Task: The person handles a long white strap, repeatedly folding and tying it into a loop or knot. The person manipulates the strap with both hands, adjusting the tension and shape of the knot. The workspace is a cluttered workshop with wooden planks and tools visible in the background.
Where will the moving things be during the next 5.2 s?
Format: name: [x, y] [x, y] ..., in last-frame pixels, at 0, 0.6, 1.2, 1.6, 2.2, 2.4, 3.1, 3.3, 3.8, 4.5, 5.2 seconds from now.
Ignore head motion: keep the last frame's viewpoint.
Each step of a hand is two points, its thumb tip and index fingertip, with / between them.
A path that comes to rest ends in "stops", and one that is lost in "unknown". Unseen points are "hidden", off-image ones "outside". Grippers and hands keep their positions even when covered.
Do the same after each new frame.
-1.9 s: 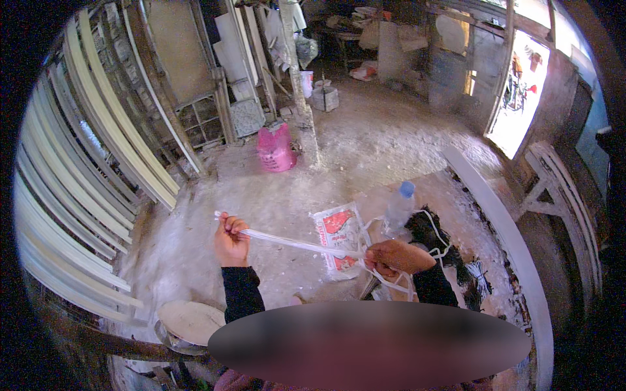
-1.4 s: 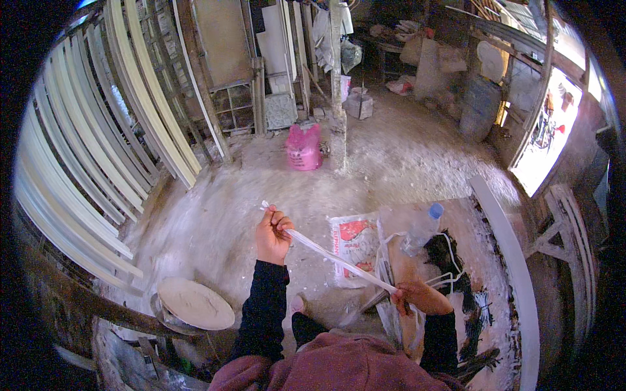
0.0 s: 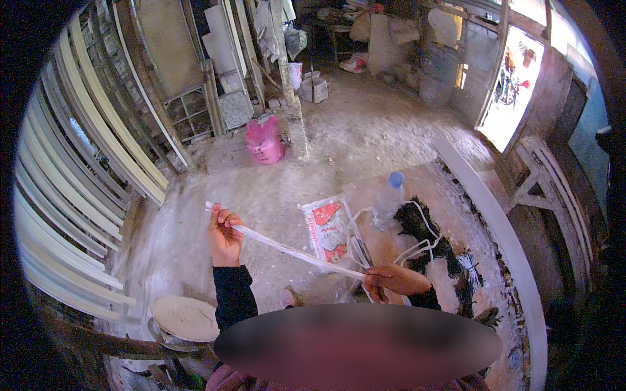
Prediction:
long white plastic strap: [298, 254] [295, 261] [291, 264] [289, 249] [298, 247] [299, 248] [306, 272] [315, 277] [336, 276] [319, 280] [349, 268]
left hand: [214, 208]/[216, 208] [215, 214]/[218, 212] [211, 222]/[214, 220] [190, 218]/[193, 217] [176, 226]/[179, 223] [177, 226]/[180, 223] [252, 232]/[259, 231] [297, 244]/[310, 244] [331, 263]/[339, 259] [143, 263]/[145, 255] [228, 253]/[202, 237]
right hand: [369, 280]/[370, 292] [360, 285]/[361, 299] [356, 287]/[358, 298] [375, 271]/[373, 282] [403, 261]/[400, 272] [402, 266]/[400, 276] [329, 285]/[327, 252] [325, 282]/[325, 249] [345, 261]/[344, 255] [451, 224]/[447, 220] [389, 244]/[380, 239]

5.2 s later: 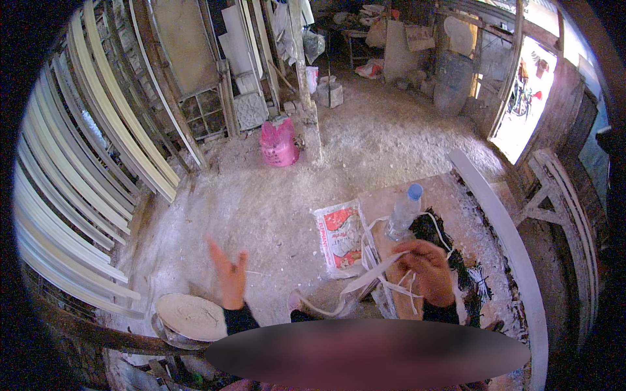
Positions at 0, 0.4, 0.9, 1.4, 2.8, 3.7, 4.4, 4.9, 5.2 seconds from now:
long white plastic strap: [367, 279] [346, 263] [304, 236] [276, 203] [256, 173] [243, 201] [276, 241] [300, 278] [326, 277]
left hand: [243, 257]/[217, 240] [327, 260]/[334, 252] [245, 209]/[263, 220] [171, 130]/[184, 112] [149, 44]/[161, 42] [121, 79]/[127, 75] [162, 171]/[164, 162] [190, 246]/[194, 251] [228, 270]/[236, 272]
right hand: [407, 257]/[398, 251] [353, 265]/[349, 252] [359, 265]/[350, 270] [348, 271]/[345, 250] [344, 267]/[344, 284] [355, 278]/[346, 295] [394, 288]/[390, 291] [399, 292]/[402, 285] [395, 289]/[398, 283]

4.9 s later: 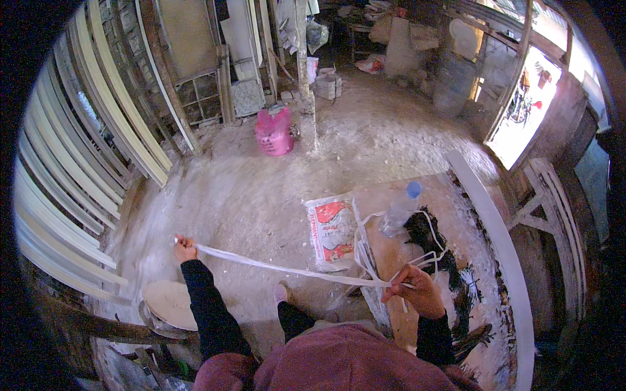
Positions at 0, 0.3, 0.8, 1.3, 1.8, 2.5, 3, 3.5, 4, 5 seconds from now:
long white plastic strap: [291, 271] [317, 270] [357, 282] [349, 305] [341, 278] [325, 237] [394, 245] [392, 251] [368, 251] [362, 264]
left hand: [179, 233]/[184, 239] [217, 259]/[225, 261] [333, 272]/[342, 261] [355, 297]/[368, 289] [325, 266]/[321, 263] [227, 213]/[230, 215] [327, 270]/[333, 268] [335, 266]/[341, 264] [291, 255]/[291, 258] [280, 261]/[281, 259]
right hand: [393, 290]/[396, 283] [390, 287]/[393, 281] [368, 280]/[369, 279] [355, 305]/[357, 298] [350, 288]/[345, 300] [400, 246]/[396, 262] [466, 214]/[459, 222] [457, 223]/[455, 229] [453, 237]/[447, 242] [444, 265]/[447, 260]

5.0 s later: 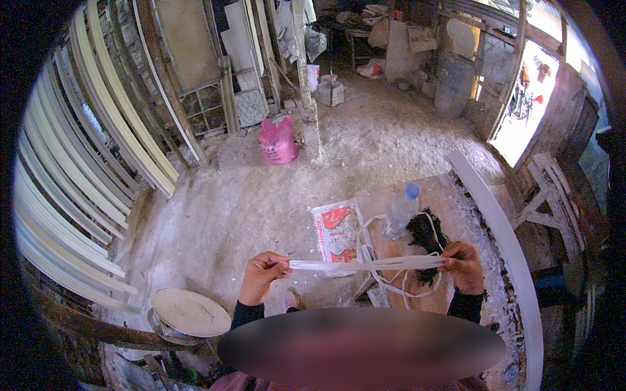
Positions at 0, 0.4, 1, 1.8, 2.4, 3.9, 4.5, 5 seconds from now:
long white plastic strap: [364, 265] [352, 293] [347, 315] [334, 228] [330, 208] [308, 280] [336, 283] [343, 285]
left hand: [285, 265]/[285, 262] [283, 295]/[289, 289] [278, 309]/[282, 308] [329, 262]/[332, 260] [282, 249]/[283, 244] [265, 269]/[267, 262] [313, 289]/[317, 284] [301, 293]/[304, 295]
right hand: [445, 263]/[448, 259] [418, 290]/[413, 282] [414, 294]/[411, 293] [347, 256]/[345, 254] [374, 247]/[375, 241] [343, 297]/[344, 297] [360, 287]/[360, 286] [386, 286]/[381, 285]

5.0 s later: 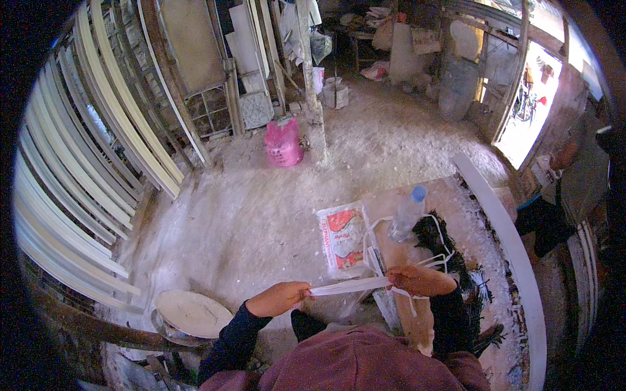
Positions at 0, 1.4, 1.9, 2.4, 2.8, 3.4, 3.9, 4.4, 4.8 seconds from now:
long white plastic strap: [350, 286] [341, 260] [340, 249] [363, 273] [382, 221] [419, 261] [422, 209] [392, 203] [413, 207]
dark-bladed knife: [481, 347] [481, 347] [481, 347] [481, 347] [481, 347] [481, 347] [462, 371] outside [438, 312]
left hand: [308, 294]/[311, 297] [346, 269]/[351, 263] [326, 268]/[334, 269] [318, 278]/[317, 281] [370, 255]/[371, 270] [412, 281]/[409, 293] [420, 249]/[423, 261] [417, 240]/[417, 243] [410, 236]/[413, 247]
right hand: [392, 288]/[388, 286] [346, 281]/[348, 280] [355, 276]/[359, 277] [412, 270]/[410, 255] [399, 299]/[398, 284] [400, 325]/[408, 311] [447, 385]/[455, 385] outside [418, 339]/[424, 334]

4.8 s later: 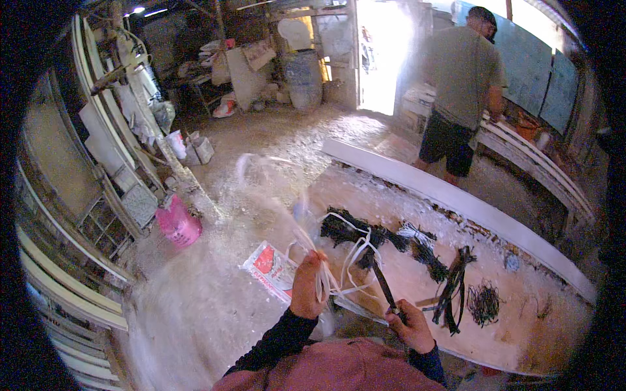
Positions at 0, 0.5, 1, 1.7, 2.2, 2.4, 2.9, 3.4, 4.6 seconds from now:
long white plastic strap: [298, 230] [331, 245] [343, 264] [334, 308] [256, 302] [260, 298] [306, 296] [307, 346] [251, 285]
dark-bladed knife: [387, 291] [390, 260] [392, 242] [373, 264] [386, 242] [351, 271] [332, 263] [409, 215] [306, 290]
left hand: [312, 255]/[322, 261] [318, 287]/[323, 298] [316, 308]/[321, 316] [309, 350]/[310, 357] [251, 345]/[262, 355] [256, 337]/[267, 348] [288, 341]/[294, 350] [282, 375]/[283, 377] [290, 304]/[293, 287]
right hand: [391, 320]/[393, 312] [392, 280]/[403, 273] [391, 259]/[402, 255] [385, 272]/[388, 261] [396, 252]/[402, 247] [366, 282]/[373, 269] [347, 276]/[355, 265] [396, 232]/[403, 228] [311, 316]/[307, 304]

